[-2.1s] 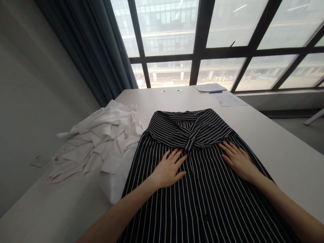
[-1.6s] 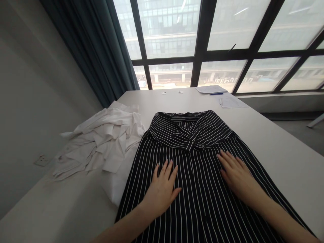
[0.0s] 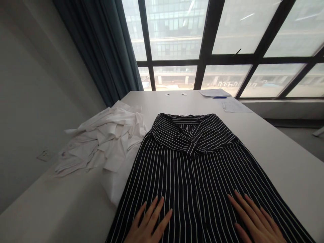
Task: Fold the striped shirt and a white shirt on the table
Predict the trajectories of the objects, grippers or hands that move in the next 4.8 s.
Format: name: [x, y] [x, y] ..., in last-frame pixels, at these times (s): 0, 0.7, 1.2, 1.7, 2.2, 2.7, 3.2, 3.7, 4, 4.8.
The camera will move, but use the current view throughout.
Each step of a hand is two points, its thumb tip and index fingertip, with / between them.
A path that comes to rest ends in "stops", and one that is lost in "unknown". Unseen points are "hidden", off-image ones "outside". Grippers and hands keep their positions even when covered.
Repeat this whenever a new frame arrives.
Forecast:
left hand: outside/[173, 211] [163, 171]/[165, 162] [162, 152]/[162, 145] [160, 151]/[158, 143] [160, 151]/[161, 148] [172, 165]/[172, 151] [172, 169]/[170, 157] [192, 199]/[195, 174] [187, 195]/[191, 173] [175, 176]/[182, 170]
right hand: [237, 225]/[231, 200] [230, 179]/[226, 168] [215, 161]/[211, 153] [229, 157]/[227, 149] [221, 162]/[214, 153] [228, 160]/[226, 149] [227, 163]/[225, 152] [208, 189]/[202, 169] [227, 180]/[224, 164] [242, 176]/[238, 163]

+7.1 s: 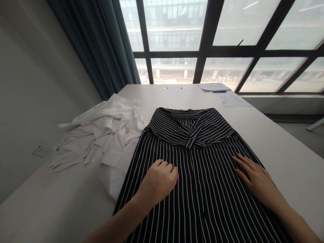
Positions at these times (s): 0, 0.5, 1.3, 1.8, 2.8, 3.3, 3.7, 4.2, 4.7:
left hand: [177, 173]/[176, 175] [170, 172]/[169, 175] [173, 187]/[171, 167] [173, 185]/[170, 168] [174, 180]/[175, 171] [175, 199]/[176, 164] [175, 192]/[175, 165] [170, 185]/[174, 165] [171, 187]/[174, 165]

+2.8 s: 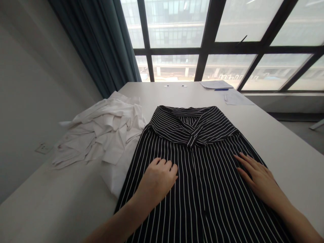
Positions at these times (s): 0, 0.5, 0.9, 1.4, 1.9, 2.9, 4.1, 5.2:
left hand: [176, 178]/[176, 169] [176, 197]/[177, 162] [176, 190]/[176, 163] [171, 183]/[175, 163] [172, 185]/[175, 163] [165, 175]/[172, 166] unknown

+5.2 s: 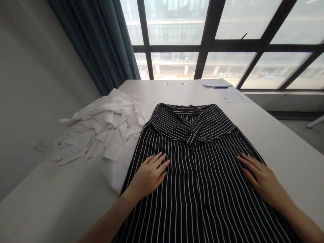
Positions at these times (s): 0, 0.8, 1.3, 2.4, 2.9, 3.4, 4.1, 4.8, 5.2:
black shirt with white stripes: [195, 169] [195, 169] [195, 169] [195, 169] [193, 160] [191, 158] [197, 161] [198, 172] [198, 168]
left hand: [165, 170]/[171, 161] [164, 171]/[171, 163] [186, 233]/[195, 208] [146, 157]/[152, 152] [160, 112]/[158, 106] [164, 104]/[161, 103] [139, 128]/[137, 124] [134, 165]/[153, 161] [139, 179]/[157, 179]
right hand: [243, 171]/[237, 157] [244, 172]/[236, 158] [216, 213]/[204, 193] [245, 155]/[240, 147] [217, 110]/[221, 106] [214, 103]/[215, 103] unknown

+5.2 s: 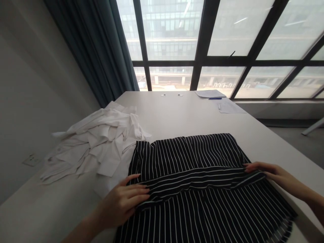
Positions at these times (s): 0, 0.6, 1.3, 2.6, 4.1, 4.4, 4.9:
black shirt with white stripes: [194, 184] [195, 180] [190, 163] [191, 170] [197, 178] stops
left hand: [131, 198]/[151, 198] [143, 144]/[142, 143] [156, 135]/[154, 130] [117, 200]/[139, 184] [148, 134]/[144, 132] [144, 133]/[143, 132] [181, 148]/[180, 139]
right hand: [256, 169]/[248, 169] [224, 137]/[225, 136] [227, 139]/[226, 134] [266, 210]/[252, 198] unknown

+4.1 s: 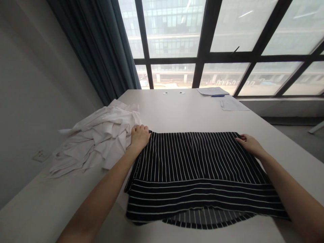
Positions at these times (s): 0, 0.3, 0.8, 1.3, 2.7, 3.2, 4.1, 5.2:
left hand: [150, 132]/[146, 130] [146, 130]/[145, 129] [182, 145]/[181, 137] [169, 143]/[168, 134] [170, 211]/[180, 186] [146, 161]/[148, 150] [147, 137]/[150, 133] [152, 130]/[154, 130]

